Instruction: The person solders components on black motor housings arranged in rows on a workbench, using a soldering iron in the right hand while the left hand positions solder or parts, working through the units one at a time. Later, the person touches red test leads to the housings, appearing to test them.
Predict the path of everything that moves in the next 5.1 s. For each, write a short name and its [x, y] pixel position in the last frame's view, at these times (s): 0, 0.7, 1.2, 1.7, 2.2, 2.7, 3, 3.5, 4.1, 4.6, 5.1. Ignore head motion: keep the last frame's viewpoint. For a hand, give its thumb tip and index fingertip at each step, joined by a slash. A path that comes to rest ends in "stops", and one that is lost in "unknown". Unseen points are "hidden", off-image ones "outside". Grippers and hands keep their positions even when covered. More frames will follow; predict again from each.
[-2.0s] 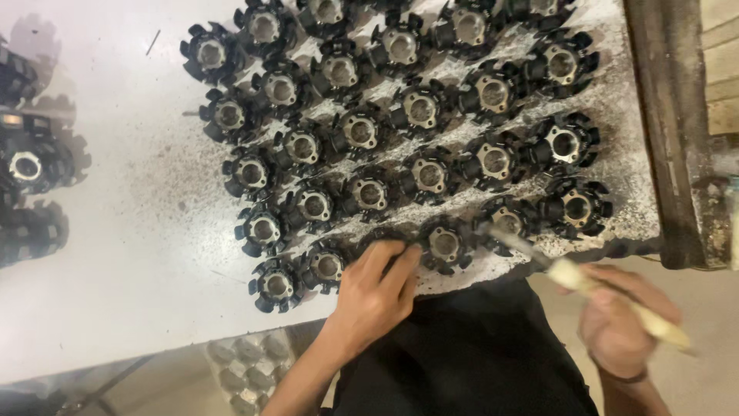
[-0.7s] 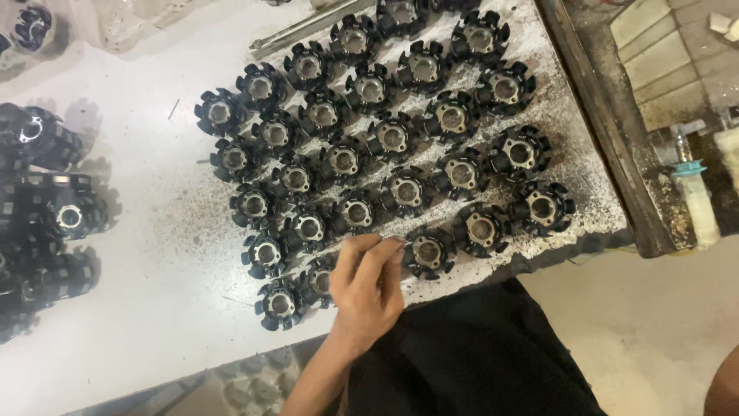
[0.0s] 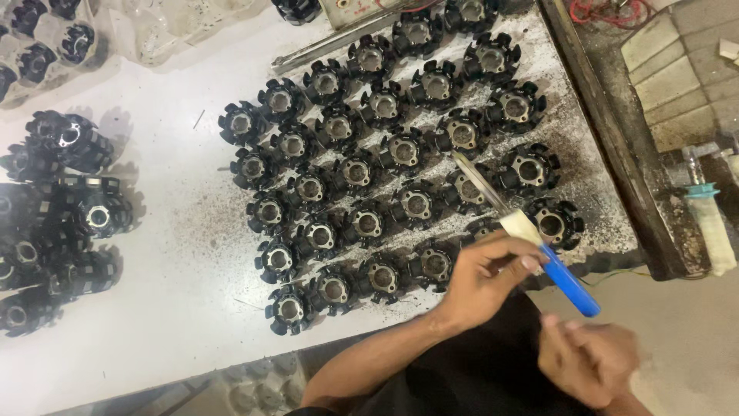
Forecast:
blue-handled soldering iron: [533, 243] [586, 312] [582, 313] [587, 314] [587, 315] [588, 314] [631, 271] [568, 229] [573, 226] [573, 226] [612, 194]
left hand: [535, 267]/[543, 262] [461, 259]/[469, 248] [465, 266]/[473, 252] [463, 268]/[472, 255] [463, 269]/[472, 252] [467, 266]/[473, 252] [436, 243]/[447, 224] [447, 217]/[454, 202] [452, 216]/[456, 207] [447, 221]/[454, 206] [443, 214]/[456, 196]
right hand: [531, 316]/[539, 307] [576, 312]/[569, 290] [563, 319]/[557, 290] [568, 324]/[565, 299] [575, 324]/[571, 298] [577, 325]/[573, 299] [610, 279]/[612, 256] [556, 238]/[549, 215] [563, 234]/[553, 214] [566, 235]/[555, 212] [591, 203]/[584, 182]

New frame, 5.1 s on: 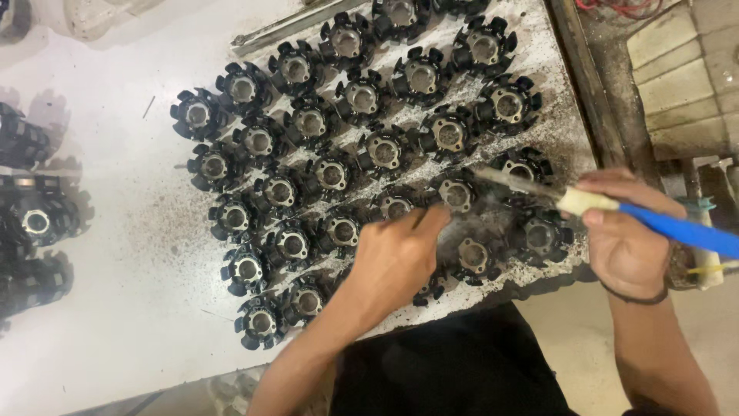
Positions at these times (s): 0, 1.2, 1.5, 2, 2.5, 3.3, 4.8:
blue-handled soldering iron: [605, 205] [542, 166] [542, 165] [545, 167] [550, 160] [509, 108] [542, 73]
thin solder wire: hidden hidden hidden hidden hidden [345, 267] [362, 225]
left hand: [426, 223]/[441, 204] [424, 155]/[433, 145] [425, 152]/[430, 150] [421, 154]/[429, 145] [423, 154]/[428, 141] [390, 101]/[402, 90] [400, 88]/[402, 85]
right hand: [582, 212]/[576, 189] [538, 168]/[526, 153] [540, 166]/[528, 153] [542, 167]/[530, 151] [552, 158]/[539, 145] [503, 106]/[492, 93] [533, 67]/[518, 58]

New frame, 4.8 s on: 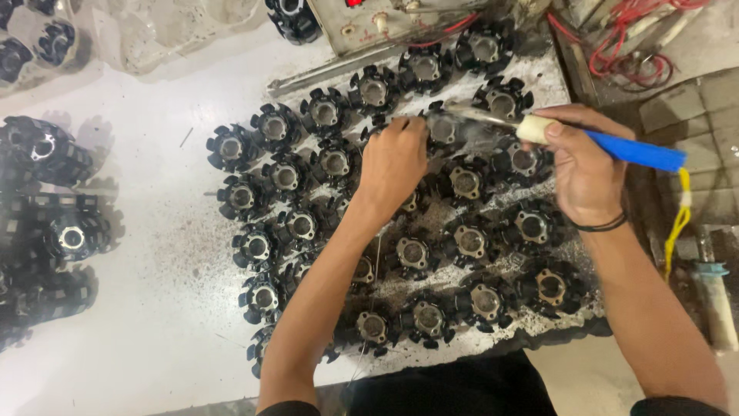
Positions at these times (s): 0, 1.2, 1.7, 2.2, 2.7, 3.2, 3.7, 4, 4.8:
blue-handled soldering iron: [559, 133] [508, 98] [509, 99] [507, 98] [556, 85] [558, 92] [554, 92] [555, 93] [564, 86]
thin solder wire: [378, 260] [363, 228] [367, 231] [369, 221] [371, 221] [381, 213] [389, 210] [394, 206] [402, 204]
left hand: [422, 135]/[424, 132] [404, 81]/[413, 77] [404, 83]/[410, 83] [404, 86]/[411, 81] [437, 5]/outside [452, 61]/[460, 48] [456, 57]/[461, 54] stops
right hand: [550, 126]/[536, 117] [500, 88]/[491, 81] [503, 90]/[493, 82] [501, 90]/[491, 83] [573, 65]/[544, 63] [557, 82]/[544, 73] [550, 83]/[536, 72] [552, 81]/[540, 71] [564, 79]/[553, 67]

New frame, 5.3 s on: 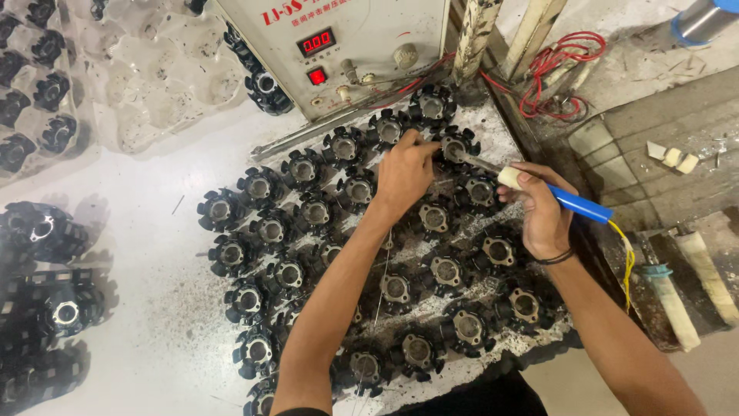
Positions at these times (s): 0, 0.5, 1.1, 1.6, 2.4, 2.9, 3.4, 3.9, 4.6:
blue-handled soldering iron: [531, 185] [528, 181] [531, 180] [533, 180] [531, 179] [568, 230] [560, 233] stops
left hand: [428, 155]/[437, 146] [432, 152]/[439, 147] [436, 155]/[440, 151] [433, 153]/[436, 152] [433, 155]/[435, 153] [458, 200]/[455, 189] [459, 201]/[464, 193] [455, 196]/[462, 191] [457, 194]/[459, 189]
right hand: [526, 177]/[514, 166] [524, 173]/[511, 163] [524, 175]/[511, 164] [525, 173]/[514, 163] [525, 173]/[512, 164] [566, 219]/[553, 205] [558, 225]/[542, 213] [553, 224]/[539, 211] [550, 221]/[537, 207]

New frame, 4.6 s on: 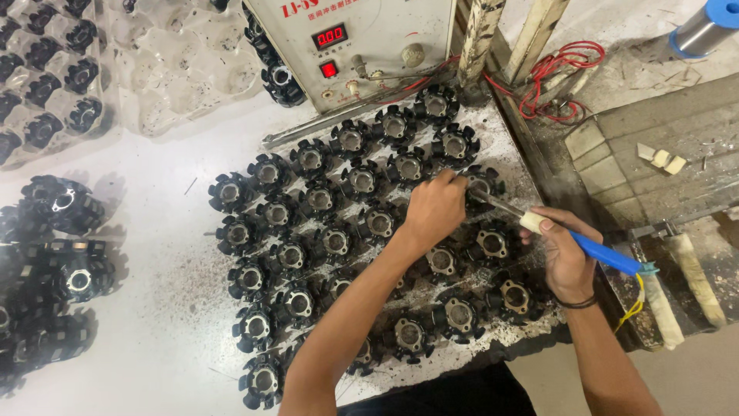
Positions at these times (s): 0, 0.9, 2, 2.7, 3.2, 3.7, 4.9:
blue-handled soldering iron: [554, 230] [586, 280] [574, 300] [574, 299] [585, 298] [606, 374] [613, 375]
left hand: [459, 192]/[461, 188] [477, 246]/[470, 231] [467, 261]/[474, 253] [466, 260]/[469, 256] [468, 250]/[467, 248] [486, 314]/[496, 301] [494, 315]/[501, 305]
right hand: [547, 223]/[536, 209] [580, 273]/[565, 258] [569, 294]/[554, 278] [574, 294]/[560, 276] [593, 297]/[573, 279] [608, 370]/[589, 349] [614, 369]/[591, 349]

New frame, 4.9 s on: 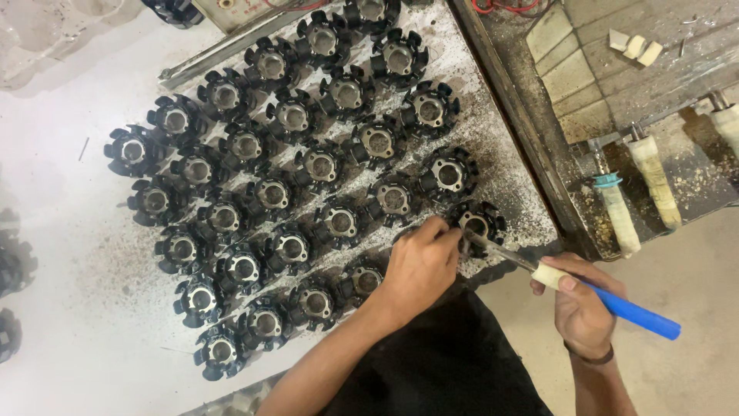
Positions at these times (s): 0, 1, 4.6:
blue-handled soldering iron: [570, 287] [612, 283] [701, 168]
red test leads with probe: [502, 6] hidden [514, 218]
left hand: [454, 246]/[461, 235] [449, 248]/[449, 239] [164, 327]/[154, 324]
right hand: [571, 281]/[550, 265] [628, 289]/[607, 272] [513, 226]/[503, 212]

